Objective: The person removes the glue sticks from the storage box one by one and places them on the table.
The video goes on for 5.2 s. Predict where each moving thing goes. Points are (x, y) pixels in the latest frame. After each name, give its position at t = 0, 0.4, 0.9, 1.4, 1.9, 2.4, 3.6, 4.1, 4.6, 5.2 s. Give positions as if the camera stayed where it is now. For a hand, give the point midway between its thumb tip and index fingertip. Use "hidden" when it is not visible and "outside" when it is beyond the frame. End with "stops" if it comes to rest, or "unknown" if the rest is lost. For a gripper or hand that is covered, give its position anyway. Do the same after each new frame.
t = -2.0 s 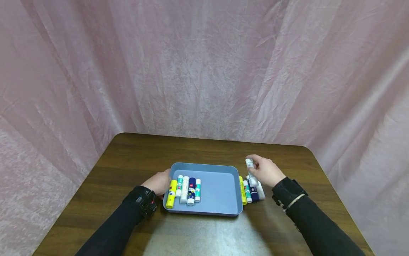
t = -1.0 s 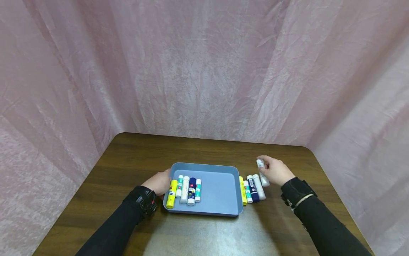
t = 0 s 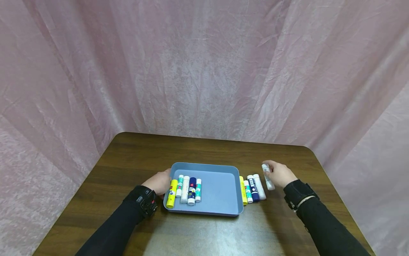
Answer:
white glue stick: (268, 177) (268, 179) (268, 182) stops
right hand: (262, 168) (262, 170) (261, 173) (260, 175) (260, 176) (259, 177) (258, 177) (259, 176) (260, 175) (257, 168)

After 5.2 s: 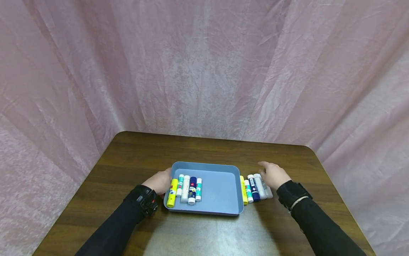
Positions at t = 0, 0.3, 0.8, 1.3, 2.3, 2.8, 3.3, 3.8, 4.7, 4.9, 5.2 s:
yellow glue stick: (173, 193) (173, 193) (173, 193) (173, 193) (173, 193) (173, 193) (173, 193) (173, 193) (176, 205) stops
left hand: (170, 174) (170, 174) (170, 174) (170, 174) (170, 173) (170, 174) (175, 176) (176, 186) stops
right hand: (257, 168) (252, 168) (243, 176) (238, 181) stops

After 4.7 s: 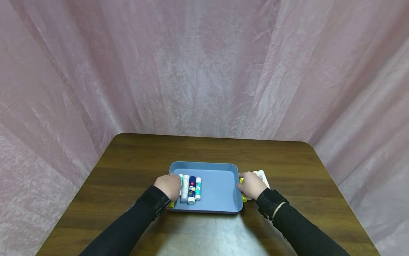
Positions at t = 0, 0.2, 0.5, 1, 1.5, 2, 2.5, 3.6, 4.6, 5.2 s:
yellow glue stick: (173, 204) (172, 204) (172, 204) (173, 204) (172, 203) (175, 186) (173, 181) (161, 177) (163, 184) (162, 185)
left hand: (176, 187) (177, 186) (178, 185) (179, 186) (180, 184) (181, 178) (178, 172) (164, 168) (166, 176) (166, 176)

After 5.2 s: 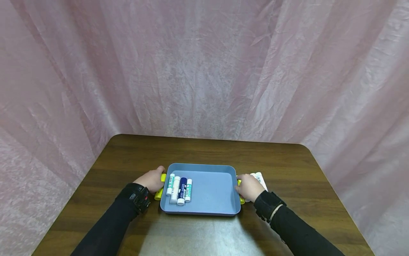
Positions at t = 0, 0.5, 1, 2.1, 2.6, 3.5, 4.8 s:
small green and white glue stick: (171, 184) (171, 184) (171, 184) (171, 184) (171, 184) hidden (168, 200)
left hand: (164, 177) (164, 176) (164, 176) (164, 176) (166, 170) (172, 179) (173, 179)

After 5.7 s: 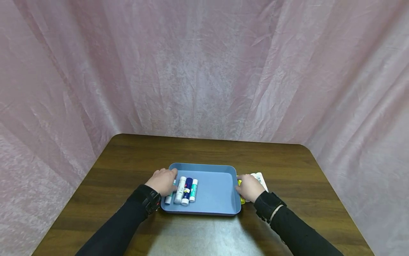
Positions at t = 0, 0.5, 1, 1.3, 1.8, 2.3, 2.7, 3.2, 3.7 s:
small green and white glue stick: (170, 194) (171, 192) (172, 188) (172, 185) (172, 179) (169, 176) (165, 174) (160, 173) (156, 176)
left hand: (177, 184) (176, 182) (177, 179) (178, 175) (177, 169) (174, 166) (170, 164) (164, 163) (159, 165)

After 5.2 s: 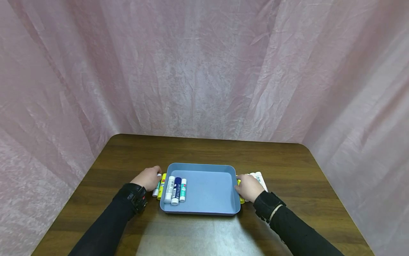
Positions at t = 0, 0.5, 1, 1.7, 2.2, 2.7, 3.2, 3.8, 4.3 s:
left hand: (160, 175) (160, 175) (160, 175) (160, 175) (159, 174) (157, 173) (165, 170) (172, 177) (172, 177)

